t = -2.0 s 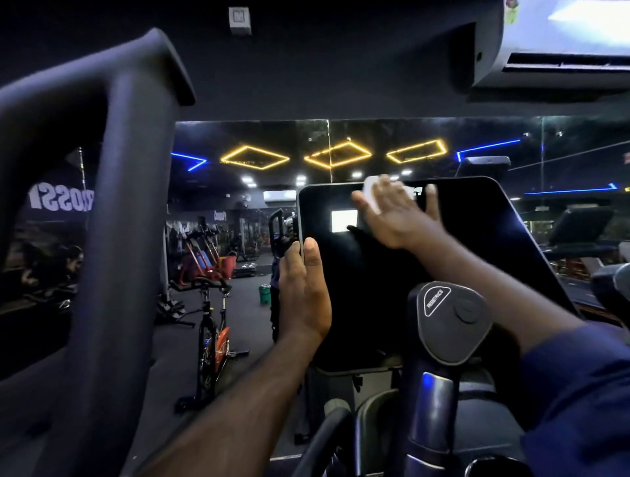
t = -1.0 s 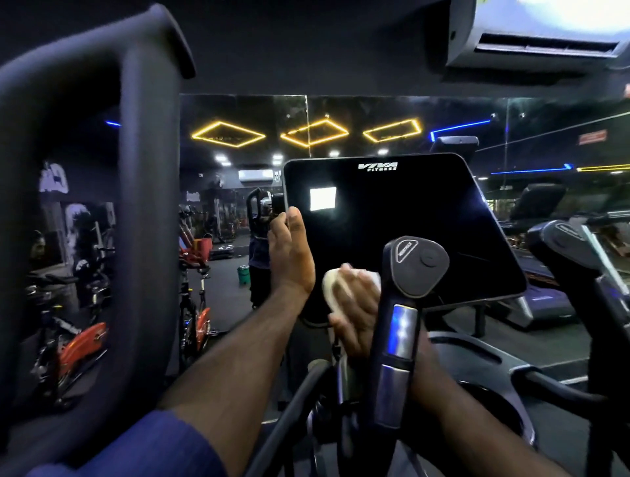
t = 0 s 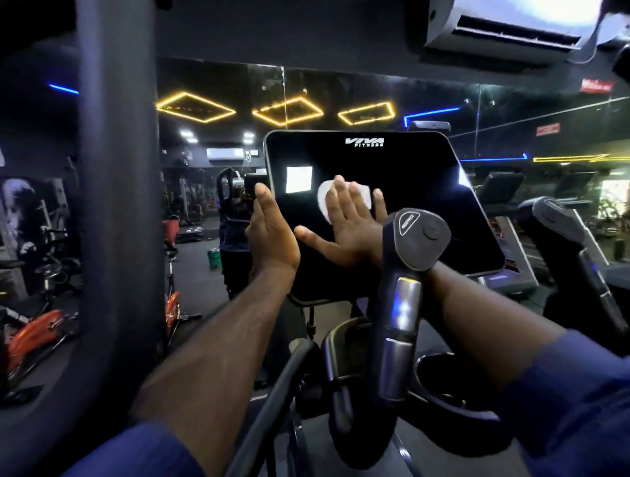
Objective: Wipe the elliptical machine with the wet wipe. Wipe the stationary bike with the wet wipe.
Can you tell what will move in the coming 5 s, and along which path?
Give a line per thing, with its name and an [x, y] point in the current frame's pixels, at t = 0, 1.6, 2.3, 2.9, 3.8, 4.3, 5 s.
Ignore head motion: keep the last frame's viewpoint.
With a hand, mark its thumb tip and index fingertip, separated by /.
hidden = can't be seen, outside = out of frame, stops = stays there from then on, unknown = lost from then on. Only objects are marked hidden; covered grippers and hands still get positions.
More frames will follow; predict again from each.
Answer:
white wet wipe: [340, 200] [337, 254] [376, 278] outside hidden hidden hidden
left hand: [258, 191]/[269, 189] [300, 204]/[267, 201] [282, 269]/[288, 281] unknown
right hand: [302, 224]/[333, 188] [346, 279]/[339, 307] [391, 310]/[387, 308] outside unknown

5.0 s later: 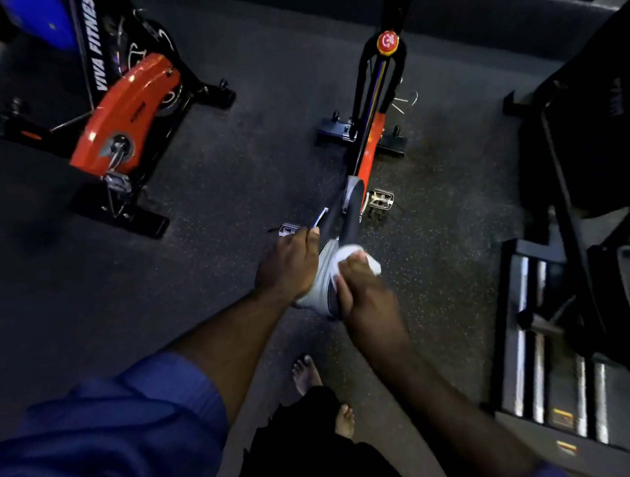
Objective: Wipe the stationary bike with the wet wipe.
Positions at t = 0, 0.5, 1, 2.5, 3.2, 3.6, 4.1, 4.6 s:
white wet wipe: [354, 259] [349, 253] [348, 257] [355, 182] [323, 203] [281, 253] [308, 282] [324, 289]
left hand: [315, 227]/[311, 242] [315, 227]/[312, 236] [316, 228]/[313, 239] [314, 227]/[312, 242] [248, 275]/[287, 272] [231, 281]/[280, 281] [221, 270]/[271, 276] [242, 257]/[284, 274]
right hand: [337, 279]/[337, 265] [337, 270]/[338, 265] [342, 275]/[348, 265] [353, 192]/[355, 188] [313, 226]/[309, 222] [284, 252]/[284, 259] [316, 305]/[303, 283] [314, 312]/[313, 298]

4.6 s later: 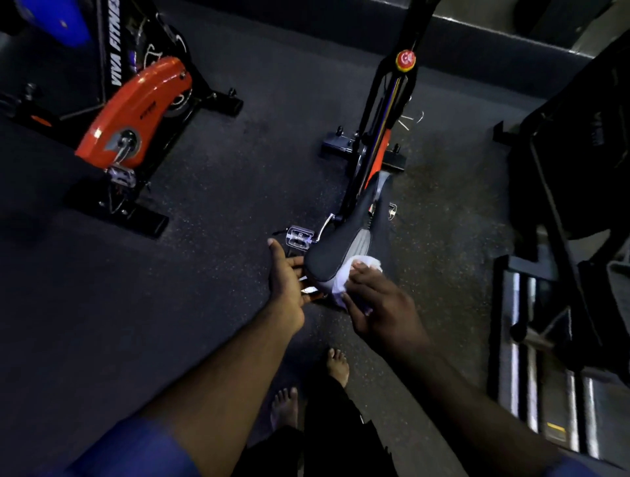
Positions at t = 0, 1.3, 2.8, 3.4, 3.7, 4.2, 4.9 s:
white wet wipe: [356, 274] [382, 182] [341, 302] [303, 257] [318, 243] [342, 222] [370, 223]
left hand: [274, 241]/[312, 261] [358, 209]/[339, 222] [290, 183]/[305, 222] [253, 197]/[268, 221] [257, 191]/[280, 222] [304, 190]/[321, 218] [354, 179]/[358, 224]
right hand: [345, 297]/[345, 283] [377, 191]/[383, 178] [343, 298]/[349, 303] [294, 273]/[297, 274] [300, 263]/[315, 262] [351, 209]/[363, 216] [375, 250]/[366, 246]

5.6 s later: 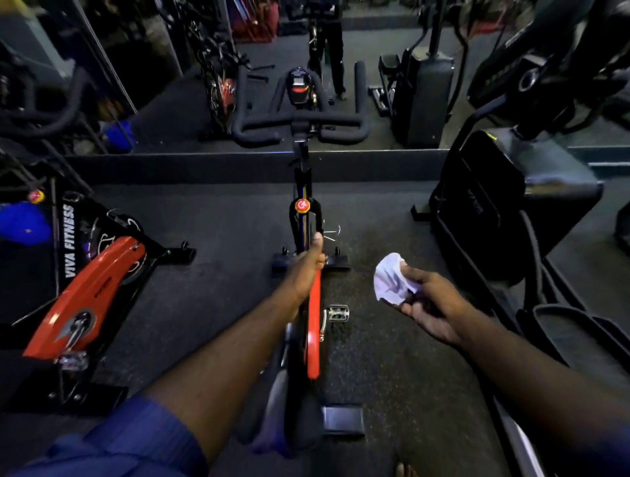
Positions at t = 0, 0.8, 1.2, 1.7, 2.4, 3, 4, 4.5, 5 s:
white wet wipe: [393, 279] [372, 121] [319, 133] [327, 132] [343, 134] [355, 127] [357, 120] [331, 108] [316, 109]
left hand: [319, 236]/[332, 261] [307, 131]/[313, 152] [305, 134]/[295, 134] [314, 139]/[301, 140] [314, 138]/[304, 141] [313, 137]/[303, 140] [330, 134]/[329, 142] [346, 137]/[321, 142] [347, 139]/[322, 139]
right hand: [402, 267]/[390, 273] [371, 120]/[368, 118] [318, 134]/[317, 130] [330, 132]/[327, 132] [350, 136]/[343, 130] [365, 134]/[353, 121] [379, 131]/[362, 115] [346, 112]/[333, 114] [332, 112]/[324, 119]

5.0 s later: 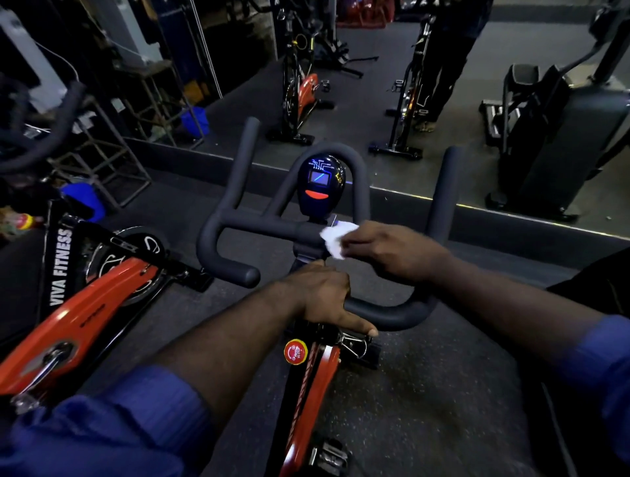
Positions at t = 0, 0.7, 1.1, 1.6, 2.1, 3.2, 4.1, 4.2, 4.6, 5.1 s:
white wet wipe: [338, 238] [360, 199] [352, 192] [353, 176] [353, 160] [359, 148] [392, 244] [412, 244] [432, 233] [422, 254]
left hand: [376, 328]/[329, 306] [361, 276]/[338, 274] [329, 245]/[332, 232] [331, 244]/[333, 228] [330, 246]/[332, 230] [328, 248]/[332, 234] [335, 247]/[330, 240] [352, 248]/[342, 248] [389, 243]/[377, 239] [391, 244]/[377, 244]
right hand: [365, 254]/[350, 256] [371, 217]/[356, 207] [358, 195]/[349, 189] [366, 194]/[355, 189] [376, 172]/[357, 161] [352, 149]/[349, 146] [404, 272]/[385, 261] [421, 252]/[415, 238] [438, 252]/[427, 236] [427, 274]/[418, 259]

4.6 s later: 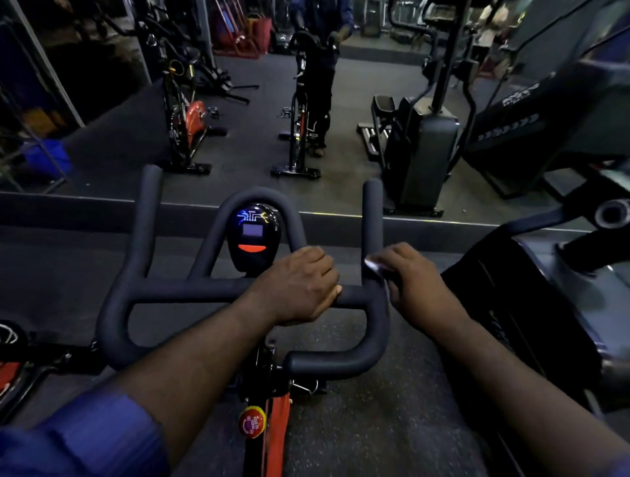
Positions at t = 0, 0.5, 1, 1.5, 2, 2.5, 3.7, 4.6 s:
white wet wipe: [373, 266] [371, 289] [378, 275] [363, 288] [359, 269] [364, 277] [364, 221] [365, 207]
right hand: [382, 282]/[369, 269] [380, 307]/[368, 294] [383, 273]/[374, 267] [367, 290]/[365, 287] [362, 264]/[357, 258] [367, 280]/[354, 273] [375, 238]/[365, 225] [374, 228]/[368, 217]

